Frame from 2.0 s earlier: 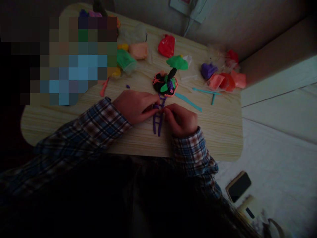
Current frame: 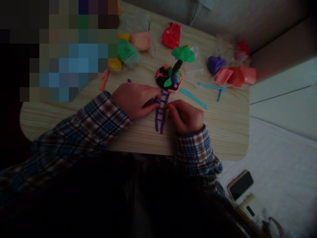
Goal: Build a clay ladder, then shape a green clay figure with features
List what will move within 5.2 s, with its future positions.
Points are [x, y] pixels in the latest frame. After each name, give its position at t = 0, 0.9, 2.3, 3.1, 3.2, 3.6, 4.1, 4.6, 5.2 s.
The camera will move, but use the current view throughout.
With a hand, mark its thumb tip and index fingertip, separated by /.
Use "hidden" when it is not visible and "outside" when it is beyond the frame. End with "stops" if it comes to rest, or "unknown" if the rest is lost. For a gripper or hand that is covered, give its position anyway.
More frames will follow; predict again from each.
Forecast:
left hand: [159, 105]/[157, 102] [158, 104]/[157, 102] [158, 105]/[156, 101] [165, 105]/[157, 101] [163, 104]/[157, 100] [162, 104]/[156, 99] [159, 102]/[155, 102] [155, 98]/[156, 102] [153, 97]/[153, 100]
right hand: [169, 107]/[163, 110] [169, 107]/[163, 110] [170, 105]/[164, 110] [171, 107]/[164, 109] [171, 107]/[163, 106] [170, 107]/[165, 110] [170, 106]/[165, 114] [174, 104]/[169, 108] [173, 104]/[168, 109]

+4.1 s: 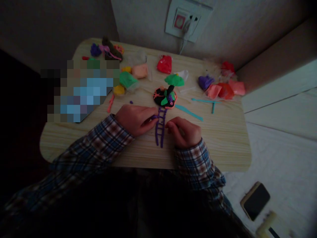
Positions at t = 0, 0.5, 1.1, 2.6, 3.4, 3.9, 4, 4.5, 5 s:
small purple clay lump: [154, 117] hidden hidden hidden hidden hidden [147, 117] hidden hidden
left hand: [157, 120]/[154, 119] [154, 117]/[155, 119] stops
right hand: [168, 123]/[164, 129] [171, 120]/[168, 123] [171, 120]/[166, 124] [162, 116]/[159, 117] [160, 119]/[155, 117] [162, 120]/[159, 120] [162, 121]/[160, 121] [163, 118]/[162, 121] [162, 115]/[161, 118]

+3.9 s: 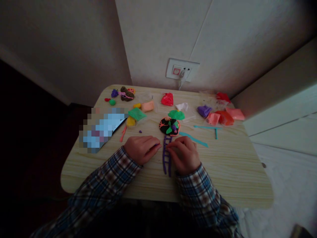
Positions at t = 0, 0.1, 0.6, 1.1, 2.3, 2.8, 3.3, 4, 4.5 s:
right hand: [169, 148]/[166, 148] [169, 148]/[167, 149] [170, 145]/[169, 148] [169, 142]/[168, 145] [171, 142]/[170, 143] [165, 146]/[165, 146] [171, 144]/[173, 144] [168, 147]/[168, 148] [176, 146]/[174, 148]

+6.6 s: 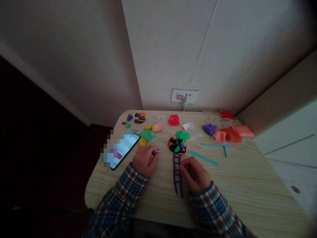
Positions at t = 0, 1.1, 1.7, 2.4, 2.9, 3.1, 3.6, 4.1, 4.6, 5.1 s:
small purple clay lump: [155, 153] [173, 173] [168, 170] [172, 177] hidden hidden hidden [168, 177] [166, 173] [164, 171]
left hand: [158, 152]/[159, 151] [172, 172]/[178, 164] [170, 170]/[173, 172] [177, 178]/[176, 175] [177, 180]/[177, 178] [175, 179]/[177, 179] [172, 179]/[175, 181] [173, 178]/[174, 180] [169, 173]/[173, 172] [169, 170]/[169, 171]
right hand: [180, 166]/[181, 169] [177, 171]/[176, 173] [186, 169]/[179, 173] [177, 175]/[176, 180] [179, 175]/[178, 184] [178, 175]/[178, 183] [177, 175]/[175, 179] [176, 175]/[177, 180] [197, 166]/[192, 166] [194, 169]/[191, 175]

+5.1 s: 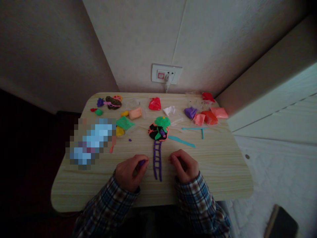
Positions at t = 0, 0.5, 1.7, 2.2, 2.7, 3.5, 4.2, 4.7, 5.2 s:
small purple clay lump: [142, 163] [143, 162] [143, 161] [143, 161] [143, 161] [139, 156] [140, 157] stops
left hand: [147, 161]/[148, 162] [147, 161]/[149, 160] [147, 159]/[148, 159] [147, 159]/[148, 160] [147, 159]/[148, 160] [143, 156]/[144, 156] [144, 157]/[145, 157] [144, 157]/[145, 157] [145, 158]/[143, 155]
right hand: [173, 156]/[170, 162] [170, 157]/[166, 156] [167, 160]/[163, 162] [157, 164]/[154, 163] [155, 164]/[151, 162] [155, 161]/[153, 161] [159, 163]/[158, 163] [158, 163]/[158, 164] [160, 161]/[157, 162]

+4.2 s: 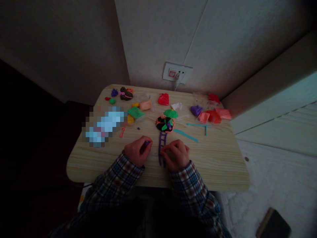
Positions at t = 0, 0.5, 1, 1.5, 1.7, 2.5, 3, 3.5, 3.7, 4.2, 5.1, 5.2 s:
small purple clay lump: [147, 143] [147, 144] [148, 143] [155, 153] [157, 152] [157, 153] [156, 150] [152, 150] stops
left hand: [151, 143]/[151, 144] [151, 143]/[151, 144] [152, 144]/[150, 141] [160, 153]/[159, 152] [159, 151]/[159, 150] [162, 154]/[161, 151] [157, 150]/[160, 149] [159, 149]/[155, 150] [158, 148]/[155, 150] stops
right hand: [163, 151]/[162, 151] [162, 151]/[162, 152] [165, 148]/[162, 150] [161, 153]/[160, 152] [160, 153]/[160, 152] [162, 151]/[162, 154] [163, 150]/[162, 150] [171, 149]/[169, 151] [170, 150]/[170, 154] [172, 149]/[170, 156] [162, 151]/[166, 156] [162, 150]/[166, 156]

